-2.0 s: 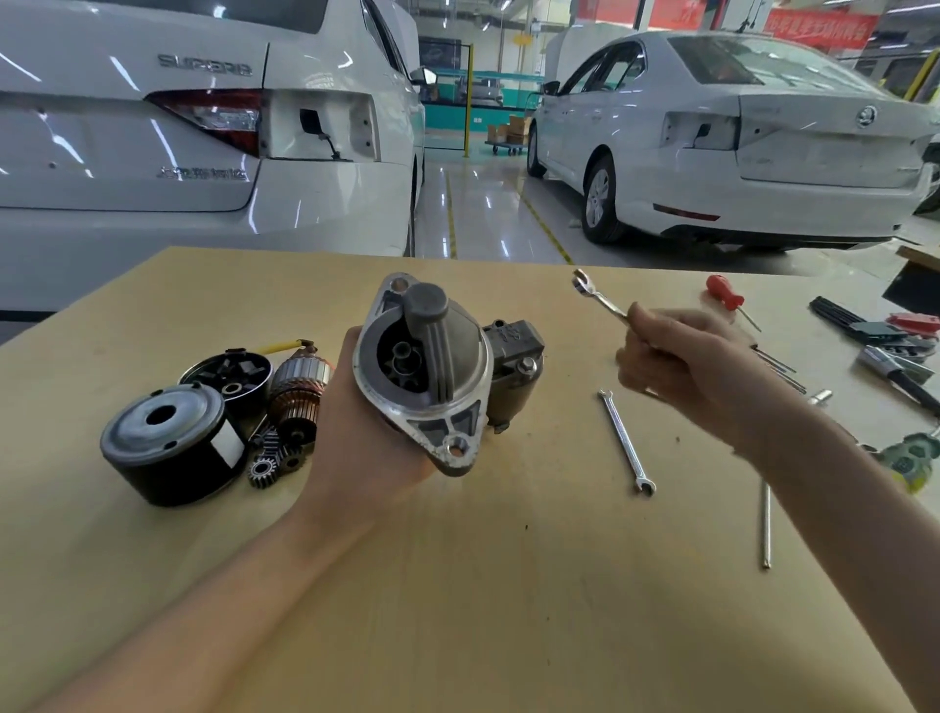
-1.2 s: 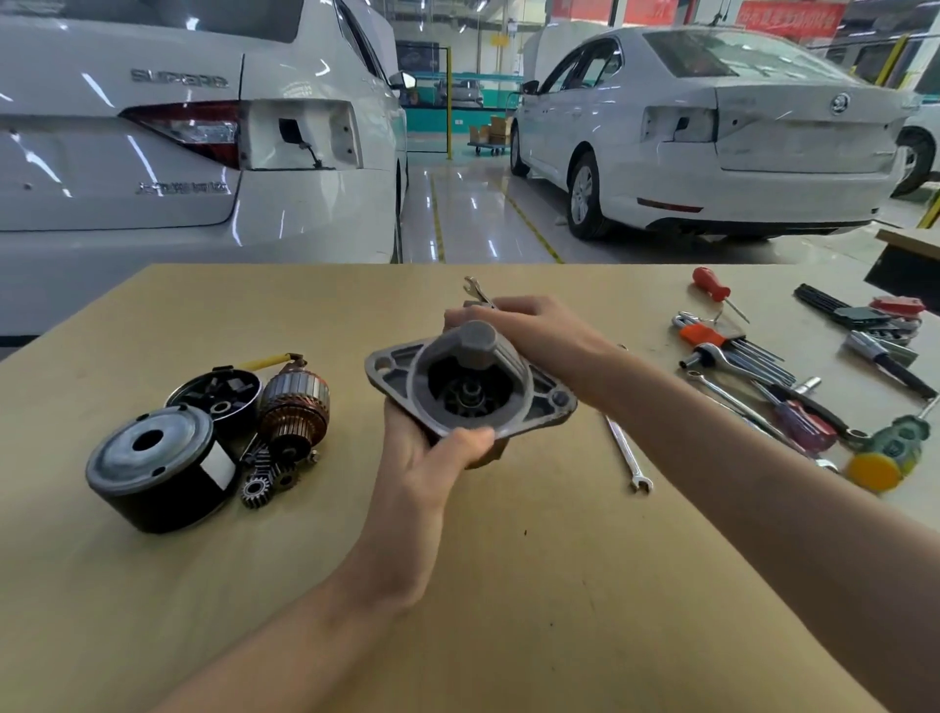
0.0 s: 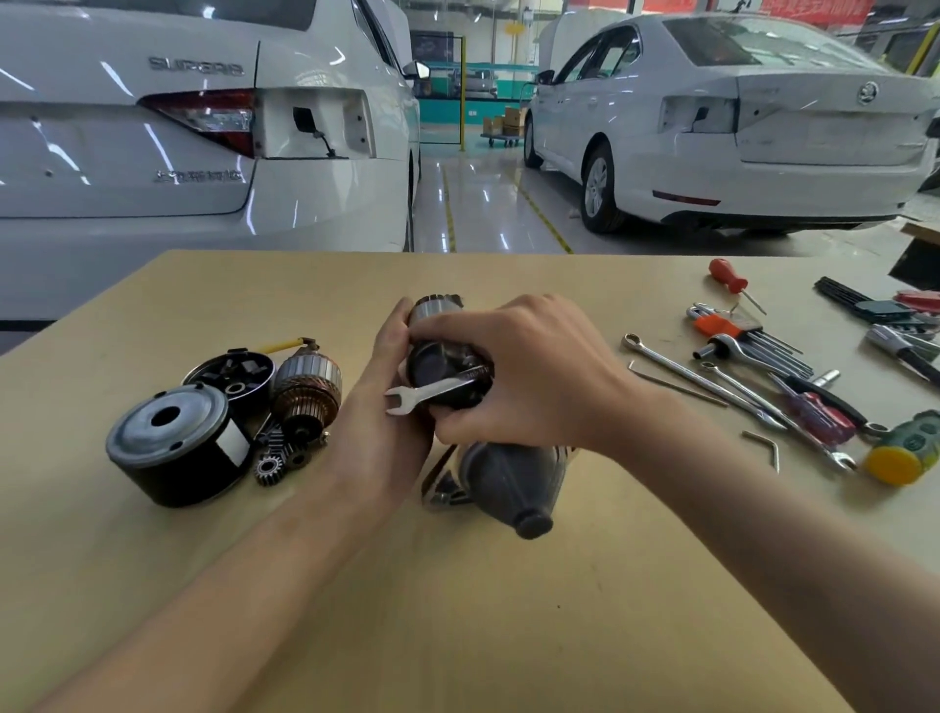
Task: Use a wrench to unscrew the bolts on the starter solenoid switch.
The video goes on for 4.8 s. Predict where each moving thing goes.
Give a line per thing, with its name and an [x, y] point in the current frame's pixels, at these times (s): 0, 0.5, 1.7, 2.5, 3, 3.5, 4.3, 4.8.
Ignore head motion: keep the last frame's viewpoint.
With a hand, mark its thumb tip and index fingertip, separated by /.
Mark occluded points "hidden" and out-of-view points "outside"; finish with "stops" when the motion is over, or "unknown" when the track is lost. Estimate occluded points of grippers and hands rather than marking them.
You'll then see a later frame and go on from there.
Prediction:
grey starter motor housing with solenoid: [492, 434] [521, 414] [532, 418] [530, 419] [533, 420] [541, 415] stops
silver combination wrench: [448, 387] [467, 296] [518, 323] [514, 312] [506, 305] [427, 303] [536, 305] [532, 316]
left hand: [405, 327]/[462, 313] [432, 338]/[465, 346] [428, 392]/[480, 357] [477, 398]/[478, 370] [484, 406]/[478, 346] [502, 422]/[460, 352] [461, 369]/[480, 354] [458, 367]/[465, 340]
right hand: [435, 416]/[394, 337] [458, 320]/[456, 317] [537, 271]/[522, 296] [518, 263]/[515, 280] [506, 254]/[508, 266] [421, 301]/[396, 280] [541, 284]/[536, 283] [540, 297]/[536, 295]

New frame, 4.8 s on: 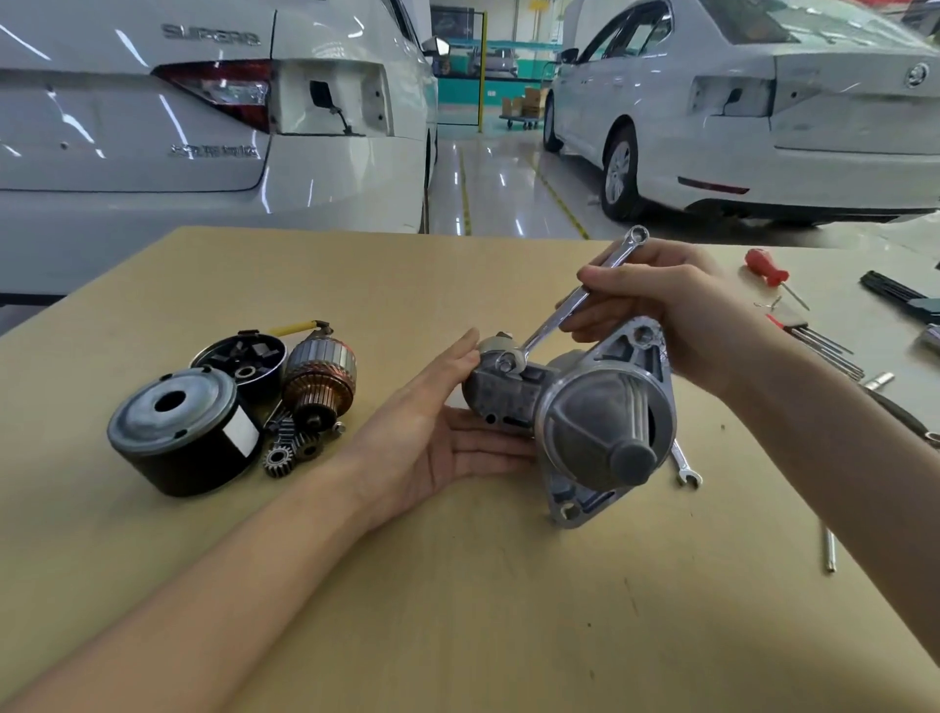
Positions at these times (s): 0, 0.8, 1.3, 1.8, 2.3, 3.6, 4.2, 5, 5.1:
silver combination wrench: [568, 304] [420, 320] [559, 237] [582, 308] [577, 298] [542, 254] [589, 313] [433, 309] [423, 362]
left hand: [484, 357]/[489, 328] [475, 358]/[509, 351] [480, 363]/[509, 342] [480, 365]/[506, 344] [481, 365]/[507, 343] [483, 366]/[506, 347] [481, 370]/[504, 348] [480, 368]/[502, 356] [474, 372]/[499, 361]
right hand: [579, 283]/[573, 282] [392, 312]/[380, 320] [568, 211]/[557, 209] [588, 293]/[592, 293] [576, 284]/[585, 275] [549, 223]/[541, 223] [598, 295]/[610, 296] [407, 305]/[405, 299] [379, 358]/[376, 353]

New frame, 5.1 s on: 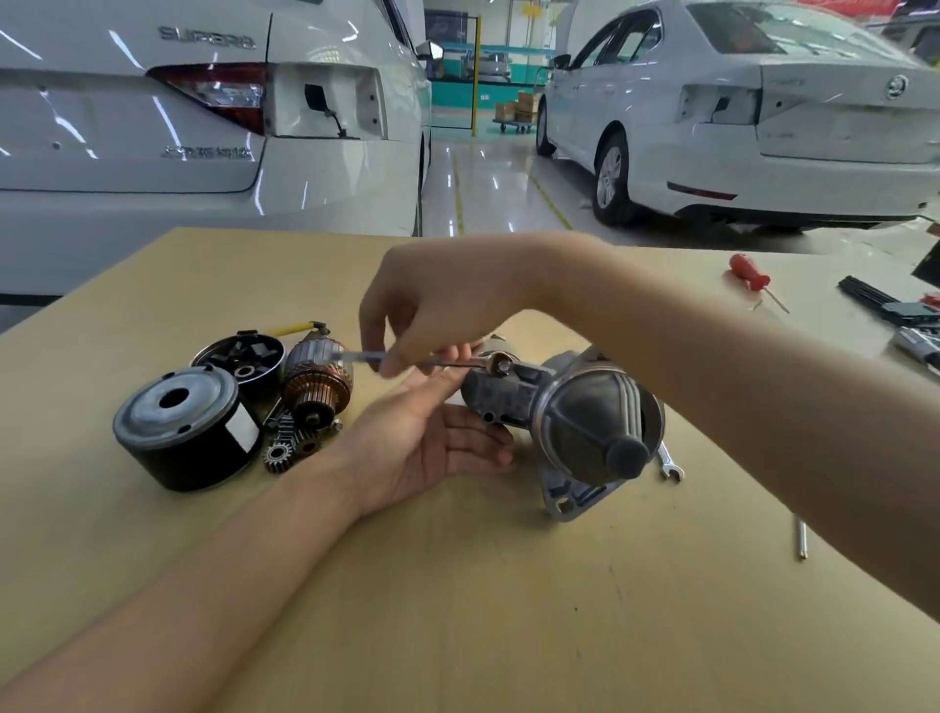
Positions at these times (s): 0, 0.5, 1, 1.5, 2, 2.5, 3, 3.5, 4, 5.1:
silver combination wrench: [419, 360] [573, 300] [574, 310] [557, 284] [406, 309] [570, 301] [563, 295] [413, 366] [584, 306] [578, 308]
right hand: [377, 357]/[374, 352] [576, 279]/[579, 279] [577, 293]/[591, 292] [547, 278]/[557, 261] [372, 298]/[370, 304] [575, 282]/[576, 283] [554, 284]/[567, 274] [369, 358]/[360, 356] [586, 290]/[588, 286] [573, 299]/[588, 289]

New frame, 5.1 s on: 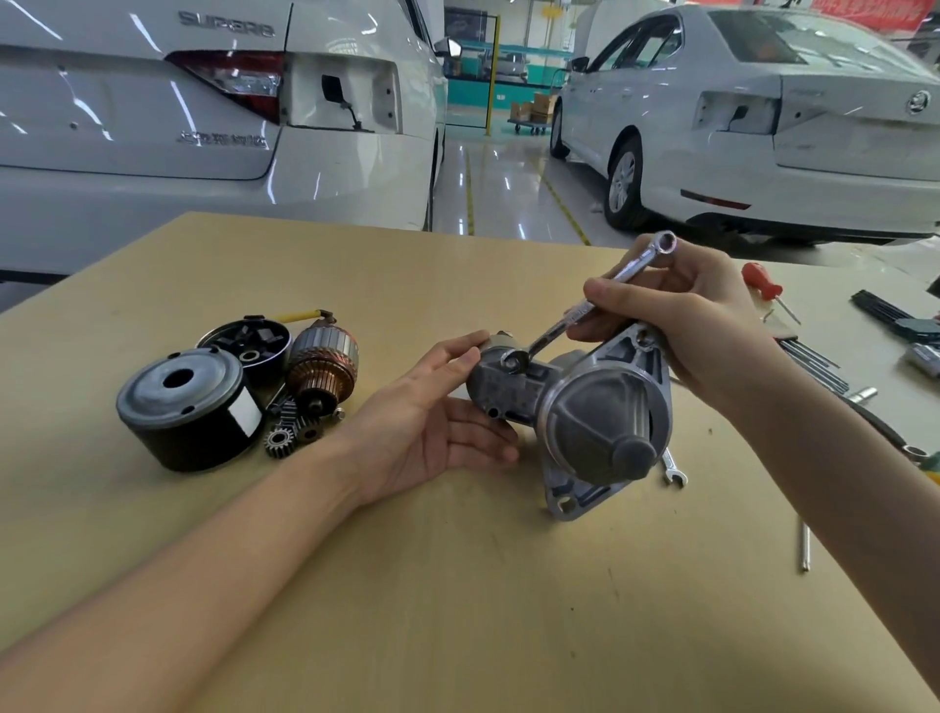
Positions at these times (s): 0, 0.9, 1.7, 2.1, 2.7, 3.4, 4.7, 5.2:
silver combination wrench: [589, 306] [435, 212] [584, 298] [560, 279] [445, 249] [587, 299] [594, 295] [578, 295]
right hand: [584, 296]/[599, 288] [423, 196]/[427, 201] [584, 289]/[597, 277] [556, 271]/[561, 254] [429, 238]/[422, 241] [588, 290]/[598, 278] [595, 283]/[595, 276] [581, 284]/[586, 268]

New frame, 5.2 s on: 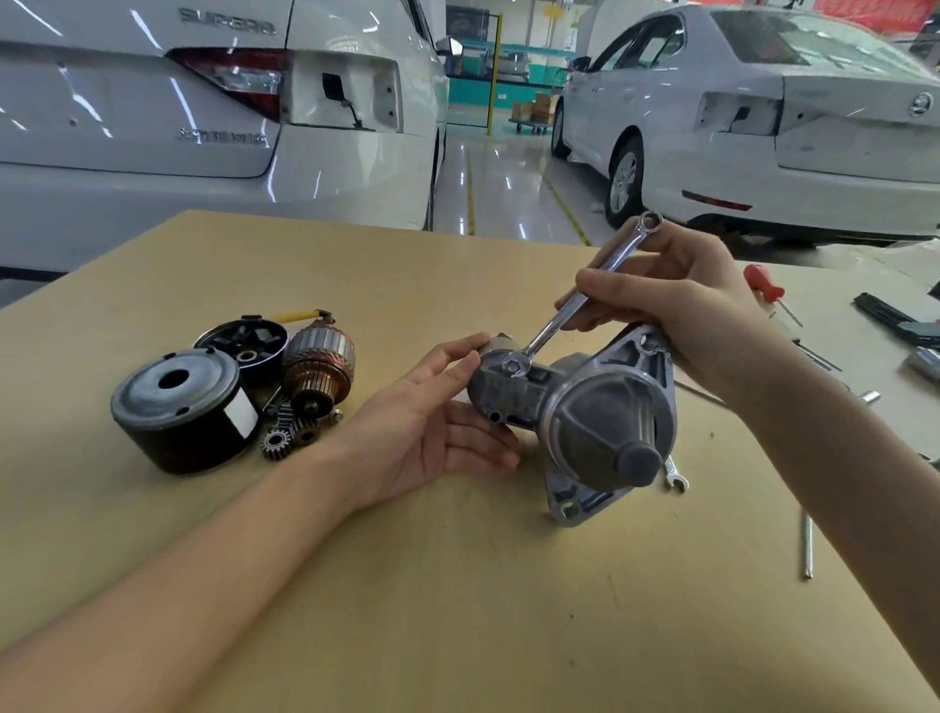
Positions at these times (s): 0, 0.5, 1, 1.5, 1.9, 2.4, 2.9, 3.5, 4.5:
silver combination wrench: [580, 297] [502, 268] [516, 246] [582, 298] [576, 286] [420, 340] [586, 285] [575, 290] [581, 293]
right hand: [583, 287]/[589, 270] [492, 267]/[490, 255] [505, 239]/[503, 226] [583, 286]/[587, 271] [562, 280]/[577, 265] [400, 341]/[388, 340] [587, 275]/[587, 264] [564, 281]/[575, 272] [581, 281]/[586, 270]

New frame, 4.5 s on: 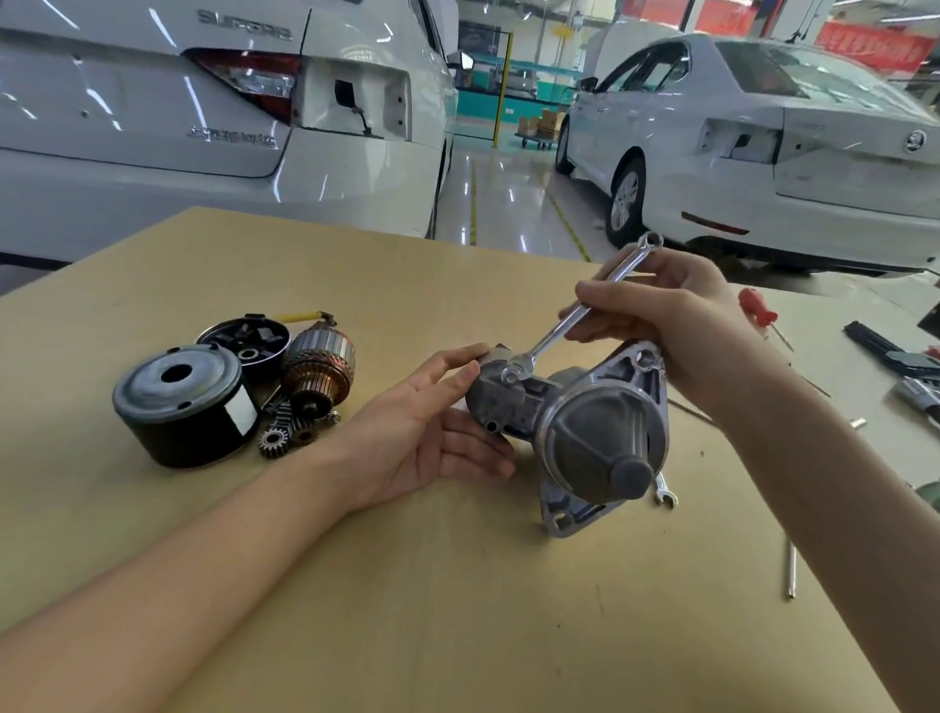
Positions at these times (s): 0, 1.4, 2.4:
silver combination wrench: [580, 309] [578, 262] [415, 333]
left hand: [480, 373]/[500, 361] [480, 374]/[503, 361] [476, 378]/[498, 386]
right hand: [580, 297]/[586, 287] [584, 248]/[580, 235] [413, 345]/[392, 338]

